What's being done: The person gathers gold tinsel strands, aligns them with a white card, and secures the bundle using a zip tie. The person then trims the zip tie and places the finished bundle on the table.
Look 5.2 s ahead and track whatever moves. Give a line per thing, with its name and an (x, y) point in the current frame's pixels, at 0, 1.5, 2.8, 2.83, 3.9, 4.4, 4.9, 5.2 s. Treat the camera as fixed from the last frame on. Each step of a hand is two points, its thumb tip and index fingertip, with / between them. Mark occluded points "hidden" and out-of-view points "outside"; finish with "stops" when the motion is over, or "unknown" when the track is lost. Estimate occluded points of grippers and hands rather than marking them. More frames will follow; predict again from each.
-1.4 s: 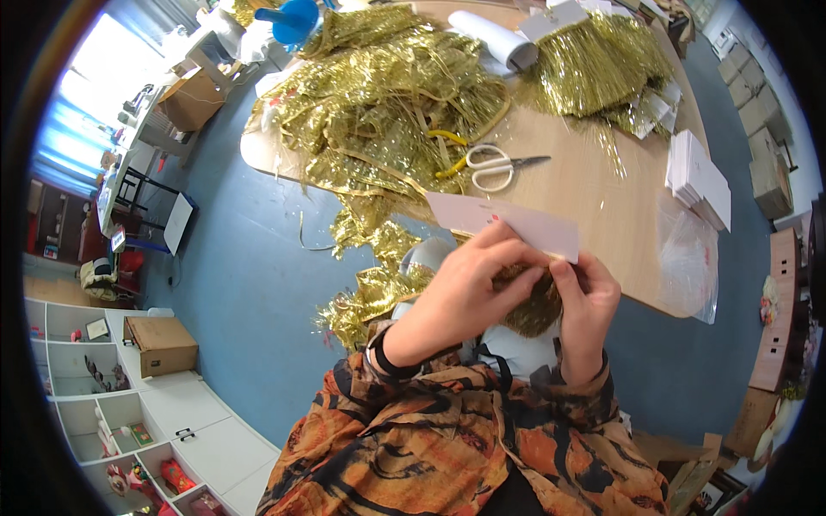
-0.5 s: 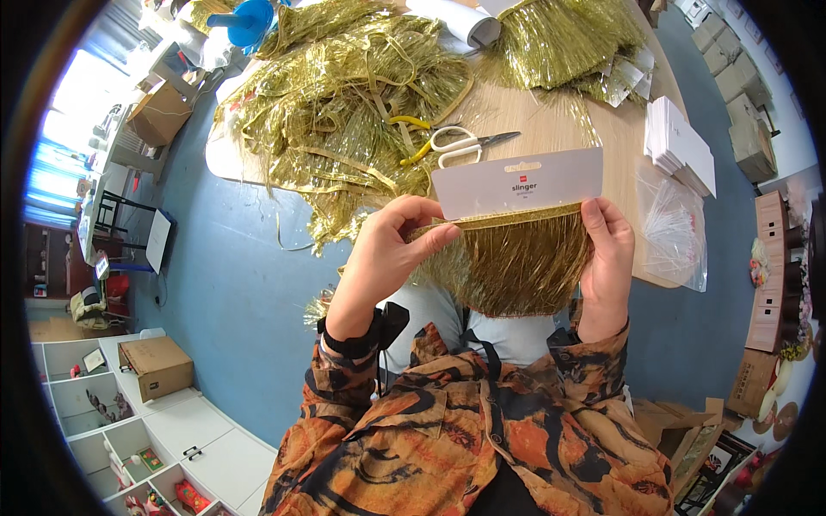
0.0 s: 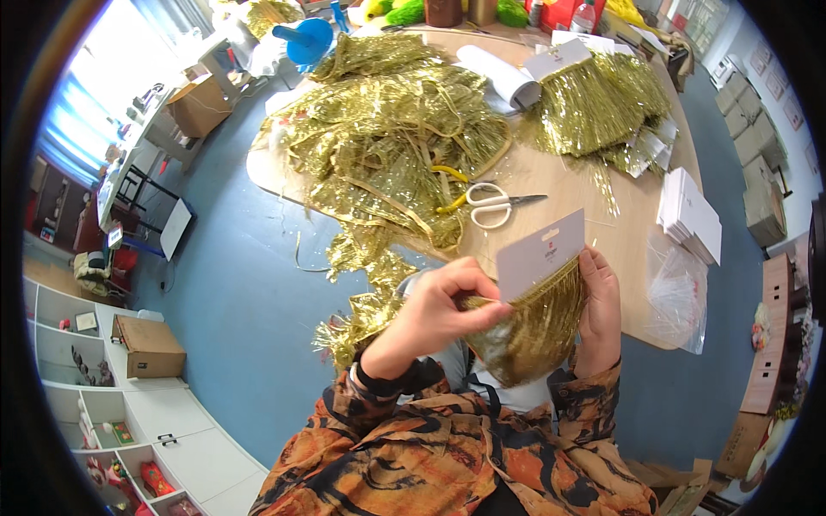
white header card: (541, 253) (562, 244) (560, 227) (557, 230) (565, 232) (557, 233) (540, 241) (532, 239)
gold tinsel fringe garland: (532, 325) (541, 311) (538, 268) (536, 269) (546, 301) (543, 310) (534, 322) (538, 319)
left hand: (505, 310)/(495, 303) (500, 278)/(485, 273) (546, 313)/(548, 294) (546, 315)/(551, 296) (485, 265)/(475, 257) (509, 271)/(503, 270) (536, 294)/(532, 279) (527, 284)/(528, 274)
right hand: (581, 248)/(576, 246) (619, 268)/(608, 264) (553, 309)/(575, 273) (553, 310)/(575, 274) (617, 263)/(607, 257) (612, 255)/(596, 250) (547, 295)/(560, 267) (569, 281)/(566, 267)

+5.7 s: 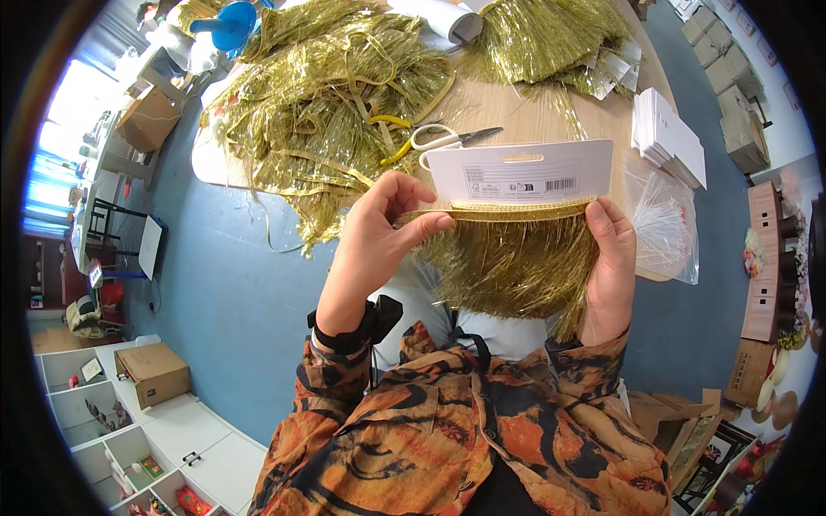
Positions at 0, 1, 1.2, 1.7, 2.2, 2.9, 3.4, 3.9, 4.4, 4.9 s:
white header card: (520, 174) (489, 188) (480, 189) (513, 172) (508, 174) (478, 148) (496, 158) (507, 163) (496, 163) (490, 154)
gold tinsel fringe garland: (510, 262) (507, 280) (506, 271) (501, 257) (502, 261) (486, 252) (491, 247) (496, 252) (499, 253) (498, 240)
left hand: (448, 219)/(433, 207) (505, 243)/(502, 231) (493, 238)/(485, 225) (445, 224)/(429, 220) (452, 226)/(436, 225) (476, 235)/(470, 217) (436, 216)/(426, 205) (435, 213)/(422, 206) (448, 215)/(443, 217) (440, 207)/(433, 202)
right hand: (592, 208)/(583, 195) (514, 248)/(528, 209) (534, 233)/(533, 205) (583, 215)/(575, 195) (577, 209)/(562, 193) (485, 238)/(505, 189) (554, 209)/(547, 183) (569, 209)/(556, 184) (558, 192)/(541, 176) (558, 180)/(544, 160)

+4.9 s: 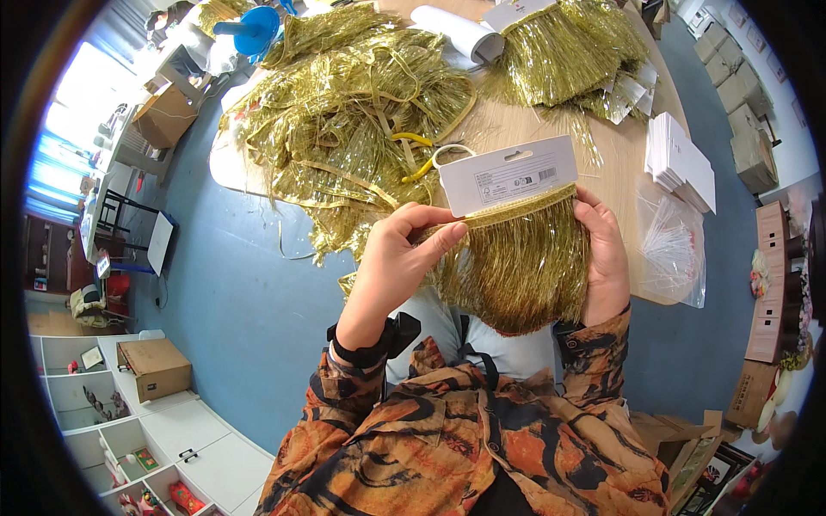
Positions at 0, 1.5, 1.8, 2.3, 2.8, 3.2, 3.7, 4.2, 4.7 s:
white header card: (508, 177) (508, 173) (497, 194) (530, 183) (527, 184) (510, 170) (516, 165) (524, 167) (534, 175)
gold tinsel fringe garland: (514, 262) (513, 271) (524, 289) (517, 269) (514, 270) (511, 252) (512, 261) (520, 261) (529, 266)
left hand: (460, 228)/(452, 222) (516, 257)/(508, 242) (523, 250)/(518, 232) (464, 228)/(450, 224) (461, 223)/(444, 225) (474, 212)/(466, 220) (497, 236)/(495, 222) (467, 226)/(463, 213) (458, 226)/(447, 220)
right hand: (573, 204)/(561, 184) (525, 261)/(545, 216) (548, 242)/(545, 222) (589, 229)/(577, 209) (586, 227)/(573, 210) (571, 196)/(570, 185) (514, 238)/(533, 200) (577, 219)/(579, 196) (600, 224)/(585, 203)

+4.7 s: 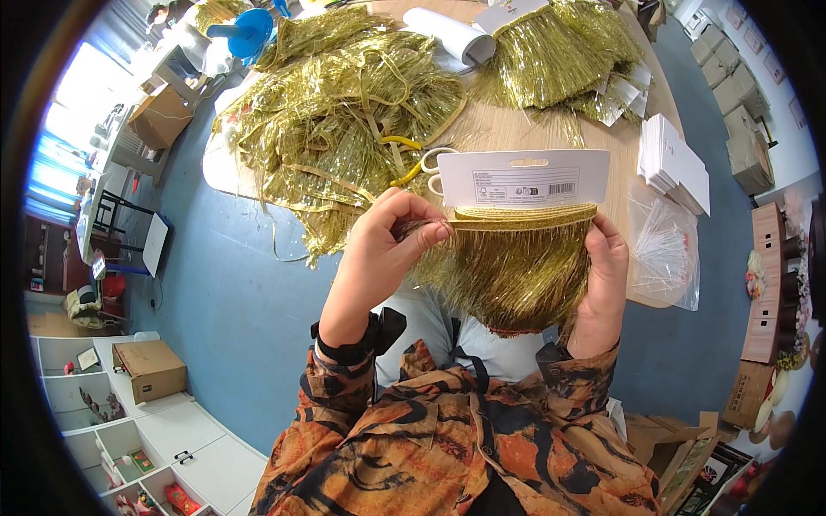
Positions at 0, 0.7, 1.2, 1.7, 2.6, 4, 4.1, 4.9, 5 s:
white header card: (523, 178) (504, 174) (500, 172) (511, 179) (612, 158) (583, 222) (586, 223) (537, 185) (538, 189)
gold tinsel fringe garland: (516, 271) (508, 262) (504, 253) (497, 272) (548, 265) (552, 318) (555, 322) (530, 265) (528, 265)
left hand: (444, 230)/(434, 225) (457, 213)/(448, 216) (459, 205)/(450, 209) (479, 224)/(470, 217) (296, 287)/(299, 279) (510, 245)/(505, 238) (509, 243)/(504, 237) (487, 210)/(478, 213) (487, 211)/(478, 214)
right hand: (590, 228)/(575, 206) (564, 209)/(553, 194) (552, 214)/(549, 193) (515, 230)/(507, 210) (598, 228)/(603, 211) (601, 274)/(615, 252) (609, 275)/(618, 247) (588, 227)/(596, 202) (579, 224)/(581, 210)

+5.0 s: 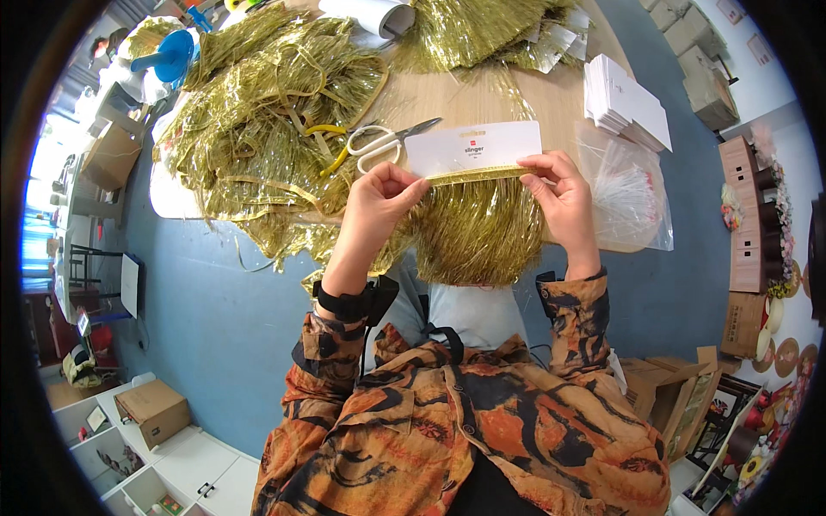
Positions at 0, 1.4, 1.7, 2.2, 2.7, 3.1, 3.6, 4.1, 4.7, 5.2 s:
white header card: (474, 150) (474, 162) (500, 169) (516, 158) (471, 143) (462, 146) (488, 151) (471, 158) (502, 165) (499, 140)
gold tinsel fringe garland: (478, 230) (464, 267) (481, 270) (502, 266) (475, 233) (465, 226) (457, 245) (457, 263) (502, 275) (492, 239)
left hand: (423, 182)/(415, 187) (449, 207)/(428, 189) (453, 223)/(441, 209) (420, 209)/(412, 212) (417, 180)/(410, 188) (411, 174)/(403, 182) (431, 190)/(424, 193) (446, 207)/(438, 202) (414, 218)/(411, 214) (414, 186)/(410, 196)
right hand: (525, 178)/(525, 163) (468, 215)/(472, 195) (519, 228)/(527, 194) (603, 215)/(569, 148) (540, 167)/(543, 140) (512, 171)/(511, 154) (469, 198)/(462, 173) (475, 209)/(465, 190) (552, 200)/(551, 176) (557, 192)/(539, 173)

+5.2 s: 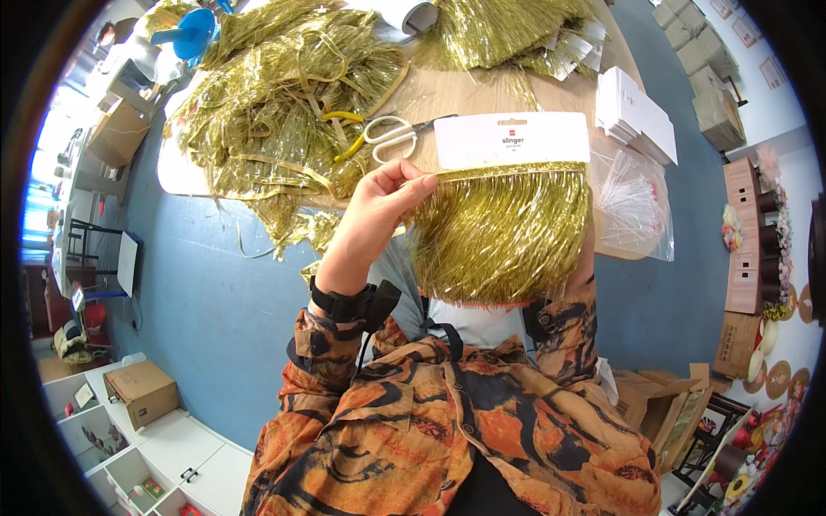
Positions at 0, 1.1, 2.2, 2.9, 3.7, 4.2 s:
white header card: (512, 141) (499, 139) (536, 153) (551, 144) (527, 146) (493, 132)
gold tinsel fringe garland: (501, 235) (453, 234) (533, 268) (546, 258) (534, 251) (501, 216)
left hand: (429, 177)/(424, 187) (438, 172)/(430, 169) (435, 187)/(432, 185) (416, 190)/(415, 182) (456, 184)/(455, 182) (447, 155)/(443, 160)
right hand: (566, 195)/(549, 175) (473, 181)/(469, 163) (576, 189)/(574, 162) (582, 188)/(566, 166) (553, 202)/(525, 187) (558, 161)/(545, 147)

